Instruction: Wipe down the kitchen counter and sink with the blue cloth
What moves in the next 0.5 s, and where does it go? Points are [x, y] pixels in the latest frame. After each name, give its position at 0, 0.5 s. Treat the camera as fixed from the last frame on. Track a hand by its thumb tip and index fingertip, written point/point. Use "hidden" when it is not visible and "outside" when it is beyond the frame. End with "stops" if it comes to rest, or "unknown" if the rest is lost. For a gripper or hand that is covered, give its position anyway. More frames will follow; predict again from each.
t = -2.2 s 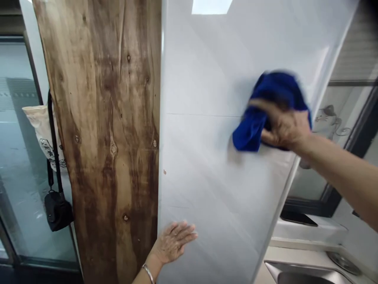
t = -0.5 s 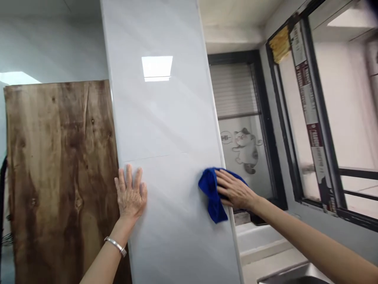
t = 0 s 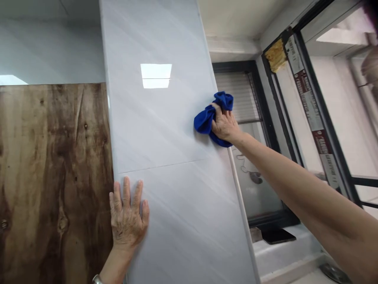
blue cloth: [215, 118] [154, 102]
right hand: [207, 118]/[209, 106] [141, 104]/[142, 90]

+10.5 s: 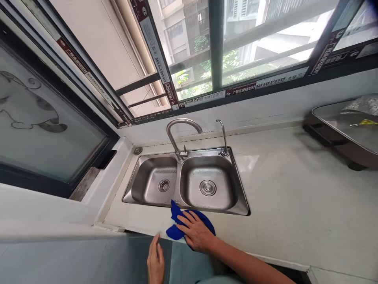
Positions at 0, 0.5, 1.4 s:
blue cloth: [188, 222] [208, 218] [175, 173]
left hand: [159, 246]/[160, 235] [148, 218]/[149, 211] [151, 220]/[154, 213]
right hand: [185, 237]/[176, 226] [204, 226]/[194, 217] [175, 180]/[173, 175]

